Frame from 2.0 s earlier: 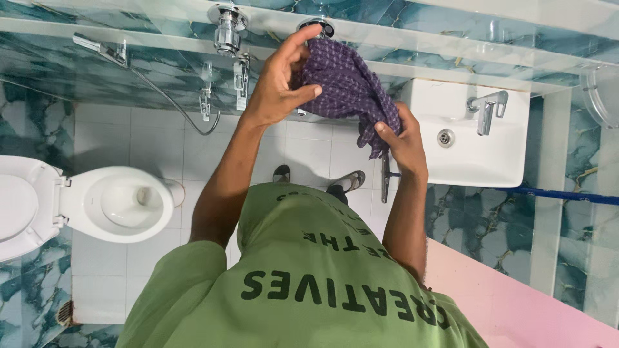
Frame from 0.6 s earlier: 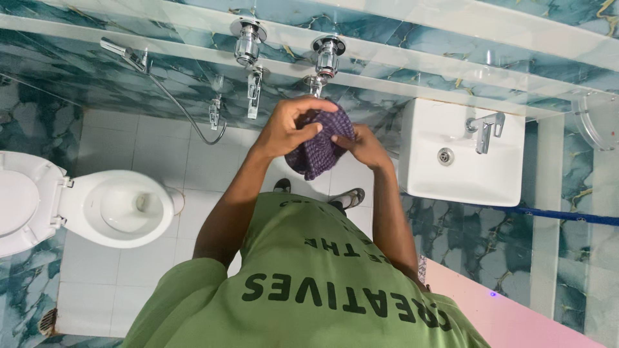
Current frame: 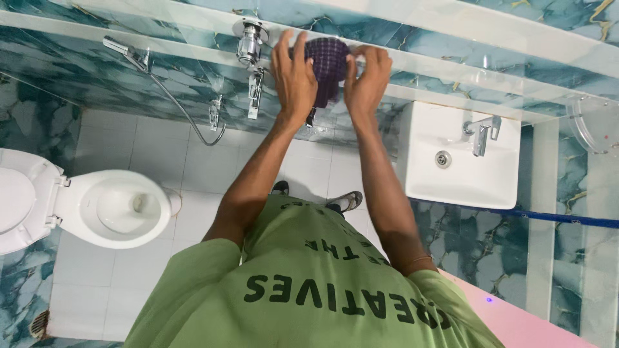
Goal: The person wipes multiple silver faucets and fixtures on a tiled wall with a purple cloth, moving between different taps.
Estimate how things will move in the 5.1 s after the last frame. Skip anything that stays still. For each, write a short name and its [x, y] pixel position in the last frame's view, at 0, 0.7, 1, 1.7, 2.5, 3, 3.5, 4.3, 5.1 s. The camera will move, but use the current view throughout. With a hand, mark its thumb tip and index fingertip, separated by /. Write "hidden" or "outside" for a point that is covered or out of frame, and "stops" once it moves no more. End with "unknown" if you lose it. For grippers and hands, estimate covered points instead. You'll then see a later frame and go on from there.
purple checkered cloth: [327, 66] [332, 53] [333, 55] [318, 58] [326, 64] [326, 62] [336, 64] [330, 58] [335, 60]
left hand: [308, 59]/[300, 33] [341, 62]/[336, 48] [325, 58]/[327, 51] [353, 73]/[336, 51] [344, 82]/[331, 55] [350, 82]/[334, 57] [349, 73]/[334, 50] [350, 77]/[331, 49] [347, 67]/[338, 52]
right hand: [350, 58]/[357, 54] [347, 55]/[331, 54] [333, 48]/[333, 62] [339, 63]/[328, 58] [332, 72]/[346, 57] [335, 69]/[340, 56] [343, 70]/[355, 57] [343, 63]/[348, 60] [354, 55]/[355, 63]

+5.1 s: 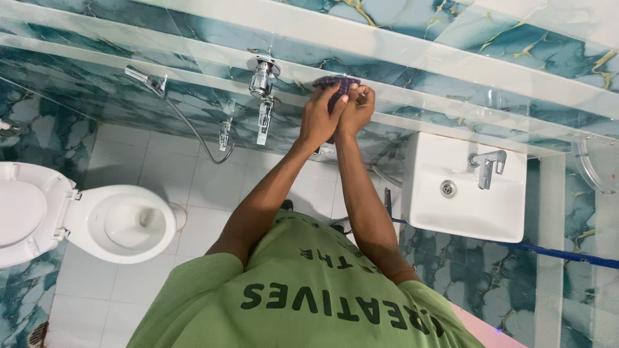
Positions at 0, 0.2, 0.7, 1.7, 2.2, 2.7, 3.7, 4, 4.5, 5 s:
purple checkered cloth: [336, 90] [333, 94] [337, 89] [332, 68] [329, 85] [333, 89] [334, 79] [329, 81] [338, 73] [333, 78]
left hand: [346, 98]/[339, 84] [340, 101]/[334, 86] [330, 79]/[342, 87] [337, 77]/[333, 78] [327, 76]/[323, 84] [329, 82]/[320, 90] [338, 98]/[326, 78] [339, 94]/[314, 78] [336, 91]/[334, 67] [340, 99]/[319, 73]
right hand: [354, 85]/[355, 92] [349, 92]/[347, 96] [330, 96]/[339, 83] [338, 95]/[345, 74] [330, 95]/[347, 78] [333, 98]/[348, 90] [332, 97]/[340, 77] [329, 98]/[346, 84] [330, 94]/[340, 72] [329, 98]/[346, 79]

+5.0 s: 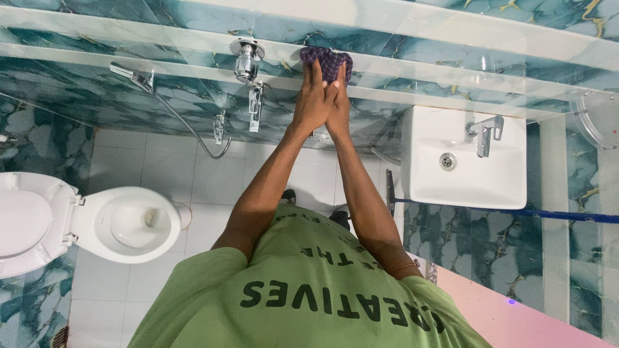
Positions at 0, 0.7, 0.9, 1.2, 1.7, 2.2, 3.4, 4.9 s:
left hand: [336, 84]/[312, 60] [339, 78]/[327, 55] [339, 79]/[326, 57] [340, 84]/[315, 57] [340, 78]/[328, 56] [336, 86]/[310, 67] [342, 89]/[315, 59] [347, 87]/[330, 65]
right hand: [325, 84]/[340, 64] [324, 78]/[335, 58] [327, 81]/[338, 63] [324, 84]/[342, 61] [323, 82]/[339, 63] [320, 87]/[342, 61] [327, 88]/[324, 74] [325, 84]/[323, 76]

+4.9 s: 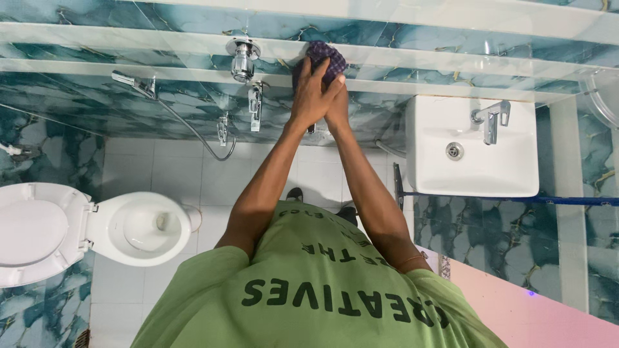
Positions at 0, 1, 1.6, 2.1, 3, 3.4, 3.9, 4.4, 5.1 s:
purple checkered cloth: [324, 62] [322, 67] [323, 69] [324, 68] [325, 73] [323, 76] [316, 140] [319, 134] [314, 112]
left hand: [342, 80]/[324, 59] [334, 84]/[308, 63] [334, 84]/[313, 76] [333, 88]/[308, 73] [335, 89]/[313, 78] [333, 92]/[315, 88] [330, 126]/[323, 135] [323, 122]/[323, 122] [309, 105]/[291, 94]
right hand: [319, 79]/[317, 71] [318, 83]/[327, 68] [317, 84]/[327, 80] [318, 88]/[328, 85] [317, 89]/[328, 91] [316, 94]/[328, 94] [320, 130]/[326, 129] [324, 132]/[324, 129] [323, 119]/[336, 118]

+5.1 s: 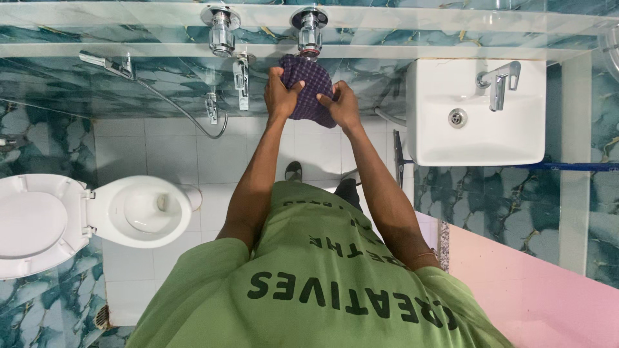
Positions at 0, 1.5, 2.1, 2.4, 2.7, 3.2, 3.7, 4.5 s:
purple checkered cloth: [309, 90] [311, 76] [309, 94] [310, 90] [306, 91] [309, 95] [308, 98] [318, 96]
left hand: [302, 83]/[282, 72] [304, 62]/[303, 69] [313, 61]/[305, 69] [311, 66]/[310, 73] [304, 75]/[303, 77] [307, 81]/[301, 77] [303, 80]/[296, 82] [319, 68]/[314, 77]
right hand: [318, 97]/[331, 96] [314, 55]/[320, 55] [313, 77]/[318, 85] [316, 67]/[317, 78] [309, 64]/[313, 78] [310, 75]/[316, 84] [309, 74]/[312, 84] [325, 68]/[330, 75]

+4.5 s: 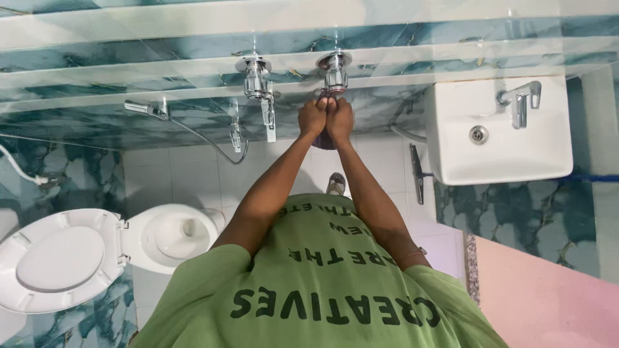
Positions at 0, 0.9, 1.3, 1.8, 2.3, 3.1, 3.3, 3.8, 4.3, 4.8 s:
purple checkered cloth: [326, 124] [317, 109] [304, 92] [305, 98] [309, 108] [314, 118] stops
left hand: [326, 98]/[321, 106] [310, 86]/[307, 89] [294, 82]/[292, 89] [304, 92]/[298, 84] [300, 92]/[303, 101] [303, 88]/[306, 87] [305, 85]/[308, 81] [301, 92]/[304, 91] [303, 86]/[306, 80] [305, 86]/[307, 85]
right hand: [331, 98]/[337, 103] [321, 79]/[325, 83] [300, 89]/[304, 82] [306, 91]/[316, 87] [308, 90]/[315, 86] [305, 87]/[311, 88] [307, 87]/[317, 89] [303, 90]/[310, 87] [307, 86]/[312, 89] [305, 85]/[312, 85]

